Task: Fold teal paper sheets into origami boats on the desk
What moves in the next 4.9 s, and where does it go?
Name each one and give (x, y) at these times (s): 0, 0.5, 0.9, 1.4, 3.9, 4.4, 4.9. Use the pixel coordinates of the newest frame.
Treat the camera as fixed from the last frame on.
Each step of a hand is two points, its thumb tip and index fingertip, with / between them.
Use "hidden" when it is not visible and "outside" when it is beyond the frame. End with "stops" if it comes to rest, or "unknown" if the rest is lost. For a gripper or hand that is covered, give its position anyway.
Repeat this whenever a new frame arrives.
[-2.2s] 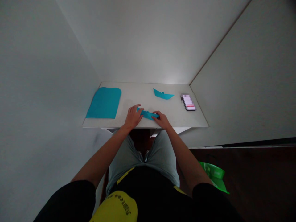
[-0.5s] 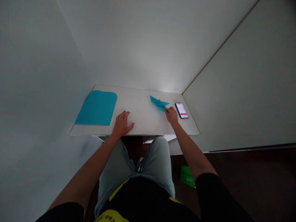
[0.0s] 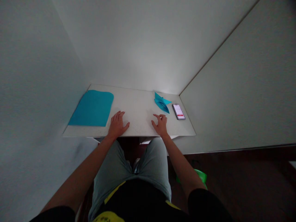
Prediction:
teal origami paper sheet: (93, 109) (98, 112) (126, 119) (130, 125) (142, 121) stops
left hand: (129, 123)/(126, 113) (108, 140)/(104, 126) (113, 126)/(113, 124) (112, 135)/(106, 133) (136, 123)/(134, 114) (136, 123)/(134, 113) (136, 124)/(137, 116)
right hand: (152, 120)/(154, 114) (148, 123)/(149, 121) (152, 120)/(153, 117) (154, 120)/(154, 115) unknown

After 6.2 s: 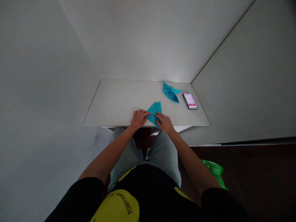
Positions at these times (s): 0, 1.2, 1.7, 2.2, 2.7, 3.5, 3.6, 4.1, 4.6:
teal origami paper sheet: (154, 113) (156, 118) (155, 118) (154, 119) (153, 118) stops
left hand: (148, 116)/(151, 115) (152, 127)/(153, 117) (151, 117)/(154, 113) (144, 128)/(149, 121) (143, 113)/(143, 113) (136, 116)/(140, 113) (136, 116)/(140, 112) (138, 119)/(141, 111) (141, 115)/(140, 112)
right hand: (156, 120)/(154, 115) (161, 126)/(160, 124) (156, 126)/(155, 118) (162, 126)/(162, 116) (165, 117)/(166, 117) (165, 118)/(160, 114) (164, 118)/(160, 114) (164, 116)/(161, 113) (162, 116)/(163, 109)

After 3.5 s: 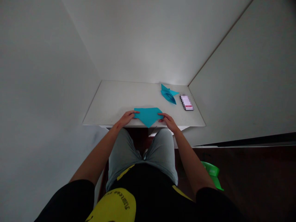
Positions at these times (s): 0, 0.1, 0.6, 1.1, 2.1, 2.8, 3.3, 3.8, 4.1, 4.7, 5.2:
teal origami paper sheet: (148, 116) (148, 116) (149, 115) (149, 117) (148, 118) (149, 111) (150, 112) (149, 113) (146, 113) (139, 115) (143, 114)
left hand: (135, 116)/(139, 113) (135, 116)/(139, 112) (137, 119)/(140, 112) (140, 115)/(139, 113) (139, 119)/(140, 114) (141, 112)/(138, 112) (142, 115)/(140, 114) (140, 112)/(140, 114) (140, 117)/(139, 109) (140, 115)/(139, 117) (137, 114)/(137, 111)
right hand: (162, 118)/(158, 114) (162, 118)/(158, 114) (161, 116)/(159, 114) (159, 116)/(160, 110) (159, 118)/(159, 117) (159, 117)/(160, 115) (158, 117)/(160, 114) (157, 115)/(159, 116) (154, 111)/(154, 111) (142, 114)/(144, 105) (151, 115)/(146, 112)

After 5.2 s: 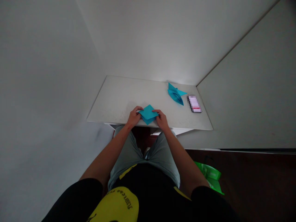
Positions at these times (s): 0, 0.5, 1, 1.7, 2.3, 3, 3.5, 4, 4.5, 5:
teal origami paper sheet: (148, 114) (151, 118) (151, 119) (153, 124) (152, 116) (156, 109) (154, 109) (154, 112) (154, 114) (153, 116)
left hand: (142, 114)/(143, 110) (142, 117)/(144, 116) (144, 116)/(144, 115) (145, 126)/(150, 123) (145, 114)/(148, 113) (153, 117)/(151, 116) (153, 120)/(152, 119) (154, 119)/(152, 109) (151, 116)/(152, 109) (150, 116)/(154, 109)
right hand: (156, 116)/(152, 111) (157, 121)/(156, 119) (158, 117)/(159, 117) (155, 133)/(154, 122) (161, 115)/(158, 115) (154, 113)/(157, 108) (153, 115)/(154, 111) (154, 115)/(155, 108) (155, 115)/(156, 108) (157, 115)/(153, 112)

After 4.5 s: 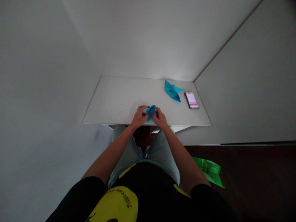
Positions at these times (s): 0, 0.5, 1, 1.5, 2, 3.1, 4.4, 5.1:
teal origami paper sheet: (151, 112) (150, 115) (149, 113) (149, 116) (153, 110) (155, 115) (185, 96) (186, 99)
left hand: (148, 114)/(149, 108) (147, 115)/(151, 108) (149, 112)/(148, 113) (150, 111)/(149, 113) (148, 105)/(148, 106) (154, 125)/(155, 115) (149, 116)/(146, 106) (150, 116)/(145, 106)
right hand: (152, 114)/(152, 107) (154, 114)/(150, 110) (151, 117)/(150, 112) (150, 112)/(152, 115) (161, 108)/(160, 110) (160, 115)/(159, 110) (185, 100)/(187, 99) (188, 111)/(187, 106)

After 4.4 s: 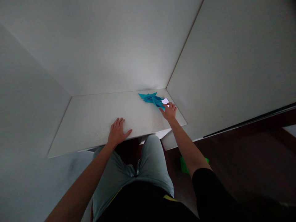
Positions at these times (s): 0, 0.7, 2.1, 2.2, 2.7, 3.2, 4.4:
teal origami paper sheet: (160, 103) (160, 105) (151, 108) (147, 110) (124, 114) (123, 101) (124, 101)
left hand: (130, 129)/(125, 120) (130, 129)/(124, 119) (130, 128)/(126, 120) (131, 129)/(125, 120) (119, 113)/(115, 109) (120, 101)/(122, 102) (127, 106)/(122, 99)
right hand: (161, 106)/(163, 105) (164, 116)/(163, 111) (155, 112)/(155, 109) (152, 113)/(151, 111) (131, 113)/(127, 114) (126, 102)/(126, 97) (127, 97)/(125, 100)

